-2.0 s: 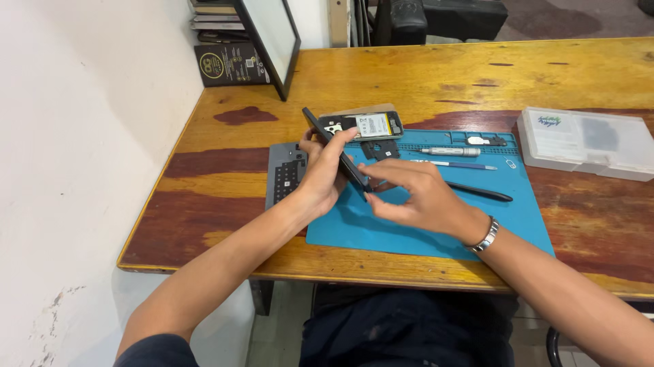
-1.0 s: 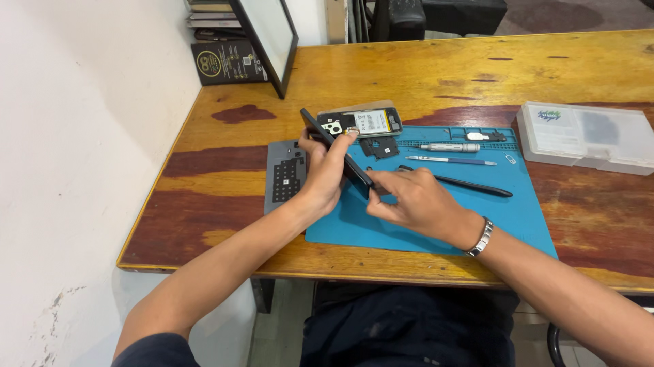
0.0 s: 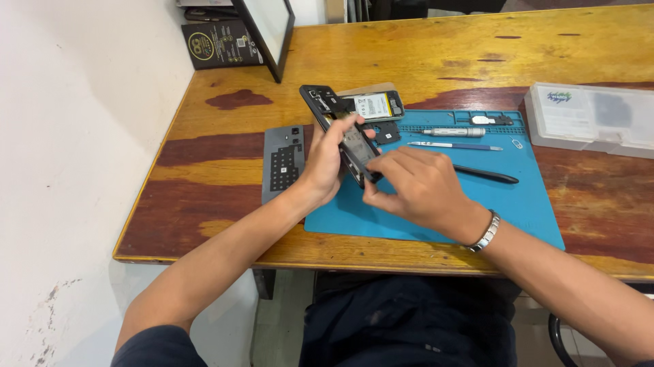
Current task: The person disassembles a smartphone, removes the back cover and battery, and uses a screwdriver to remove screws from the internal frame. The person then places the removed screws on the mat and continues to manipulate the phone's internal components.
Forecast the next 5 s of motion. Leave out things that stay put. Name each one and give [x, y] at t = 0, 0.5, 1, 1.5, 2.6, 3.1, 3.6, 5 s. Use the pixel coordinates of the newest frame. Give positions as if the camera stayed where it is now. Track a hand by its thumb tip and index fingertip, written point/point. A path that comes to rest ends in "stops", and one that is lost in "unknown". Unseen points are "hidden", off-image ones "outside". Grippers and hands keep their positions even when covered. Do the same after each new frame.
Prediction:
opened black smartphone with exposed battery: [341, 135] [314, 112] [327, 113] [325, 113] [315, 109] [314, 110] [322, 110] [325, 115]
small black and silver speaker module: [372, 162] [372, 162] [374, 152] [377, 141] [380, 150] hidden hidden hidden
left hand: [348, 118]/[355, 122] [296, 78]/[315, 90] [317, 91]/[354, 93] [340, 122]/[337, 88] [341, 133]/[258, 67] [340, 129]/[314, 80] [344, 132]/[326, 79] [327, 135]/[332, 83]
right hand: [370, 182]/[373, 167] [375, 180]/[385, 154] [388, 168]/[396, 159] [388, 153]/[377, 137] [390, 146]/[378, 135] [384, 155]/[376, 132] [383, 154]/[388, 132] [373, 172]/[387, 144]

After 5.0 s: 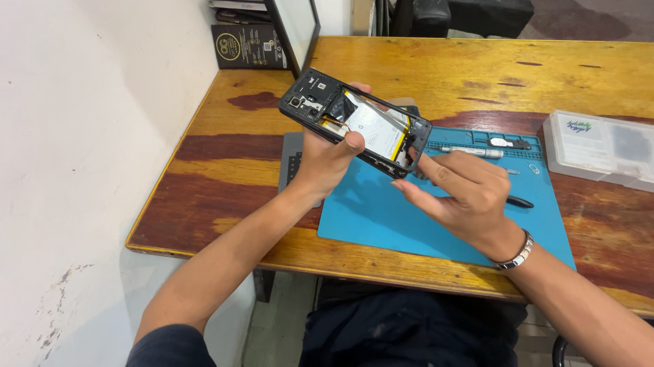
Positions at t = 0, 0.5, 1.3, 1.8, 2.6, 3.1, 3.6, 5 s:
opened black smartphone with exposed battery: [356, 123] [356, 128] [367, 125] [382, 108] [388, 116] [402, 141] [397, 130] [406, 188]
small black and silver speaker module: hidden [403, 161] [401, 168] [404, 156] [409, 162] [417, 190] hidden hidden
left hand: [360, 143]/[364, 93] [360, 125]/[369, 93] [381, 135]/[390, 111] [400, 164]/[395, 137] [388, 144]/[401, 154] [382, 129]/[396, 150] [355, 119]/[380, 129] [394, 172]/[399, 173]
right hand: [398, 183]/[416, 156] [406, 182]/[406, 162] [426, 137]/[411, 163] [432, 132]/[412, 152] [436, 134]/[418, 160] [436, 135]/[421, 157] [444, 129]/[437, 166] [408, 192]/[433, 203]

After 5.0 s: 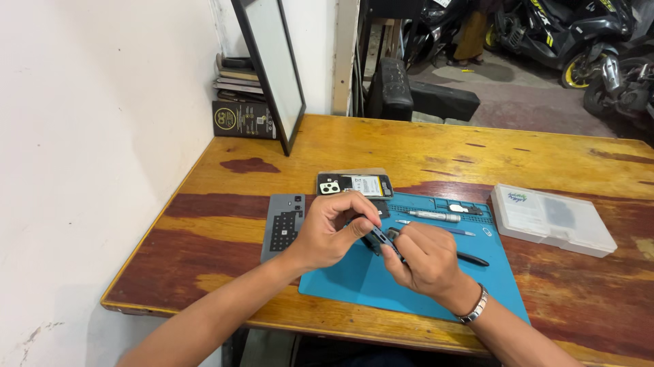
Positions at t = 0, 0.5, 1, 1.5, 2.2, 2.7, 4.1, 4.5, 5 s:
opened black smartphone with exposed battery: [380, 239] [381, 243] [384, 233] [372, 228] [367, 239] [354, 223] [399, 248] [392, 225] [389, 220]
left hand: [370, 225]/[374, 226] [378, 245]/[381, 235] [370, 226]/[377, 218] [361, 211]/[357, 215] [387, 255]/[386, 239] [368, 224]/[368, 223] [385, 243]/[383, 229] [385, 238]/[385, 210] [392, 249]/[393, 195]
right hand: [382, 243]/[404, 253] [380, 246]/[392, 241] [386, 237]/[402, 236] [391, 239]/[399, 239] [384, 253]/[397, 250] [374, 246]/[382, 232] [388, 242]/[394, 233] [399, 223]/[402, 217] [420, 202]/[409, 198]

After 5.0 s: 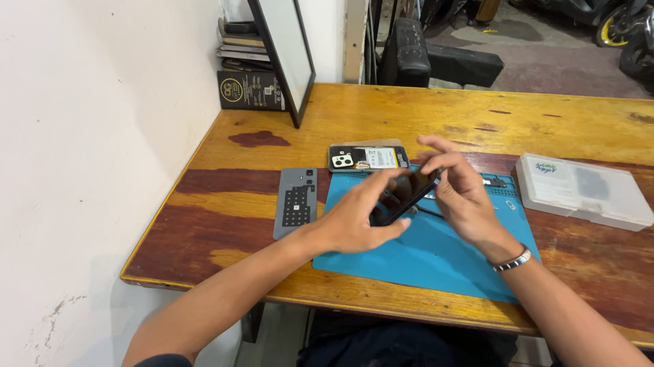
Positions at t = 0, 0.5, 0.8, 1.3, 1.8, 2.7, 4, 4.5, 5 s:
opened black smartphone with exposed battery: [404, 197] [387, 189] [387, 190] [390, 206] [387, 220] [382, 247] stops
small black and silver speaker module: hidden hidden hidden hidden [432, 223] [428, 257] stops
small black plastic cover plate: [403, 183] [403, 183] [403, 183] [403, 183] [403, 183] [403, 183] [385, 183] [383, 180] [379, 190]
left hand: [406, 227]/[408, 171] [387, 216]/[391, 175] [387, 217]/[390, 173] [386, 204]/[388, 198] [387, 200]/[387, 202] [382, 231]/[376, 219] [381, 196]/[372, 183] [385, 191]/[371, 186] [370, 168]/[369, 154]
right hand: [436, 177]/[425, 173] [414, 201]/[410, 181] [415, 197]/[414, 182] [421, 176]/[422, 170] [407, 194]/[407, 201] [442, 181]/[447, 180] [448, 190]/[448, 185] [452, 185]/[454, 180] [453, 174]/[453, 168]

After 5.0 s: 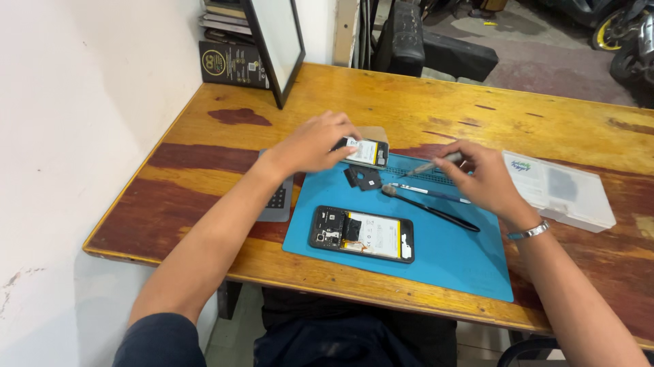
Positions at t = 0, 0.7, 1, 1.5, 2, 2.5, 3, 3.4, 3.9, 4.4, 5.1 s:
silver precision screwdriver: [433, 164] [453, 151] [453, 154] [456, 151] [453, 155] [452, 155] [450, 156] [448, 158] [448, 156] [444, 147] [448, 150]
opened smartphone with white camera block: [353, 149] [349, 151] [350, 149] [351, 147] [351, 144] [353, 138] [356, 134] stops
small black plastic cover plate: [363, 178] [363, 178] [363, 178] [363, 178] [363, 178] [362, 165] [364, 162] [377, 154] [383, 153] stops
left hand: [355, 154]/[356, 140] [342, 165]/[346, 136] [345, 163]/[347, 135] [344, 163]/[344, 131] [345, 160]/[339, 122] [354, 154]/[354, 126] [358, 170]/[359, 157] [378, 165]/[363, 159] [357, 170]/[354, 166] [392, 153]/[393, 157] [397, 155]/[400, 167]
right hand: [437, 165]/[439, 160] [464, 141]/[469, 132] [462, 144]/[470, 133] [463, 143]/[475, 129] [460, 145]/[471, 132] [459, 147]/[472, 131] [457, 148]/[469, 131] [453, 149]/[465, 132] [451, 150]/[463, 133] [454, 147]/[485, 129] [456, 151]/[492, 142]

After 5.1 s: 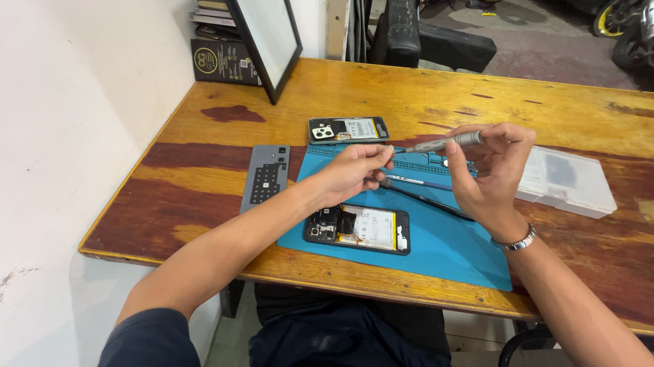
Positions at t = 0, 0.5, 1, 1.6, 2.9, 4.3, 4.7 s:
tiny screw: [394, 149] [395, 150] [403, 159] [399, 153] stops
right hand: [450, 144]/[486, 133] [450, 144]/[484, 132] [431, 155]/[462, 134] [447, 148]/[481, 130] [446, 149]/[483, 135] [443, 148]/[479, 128] [447, 145]/[482, 127]

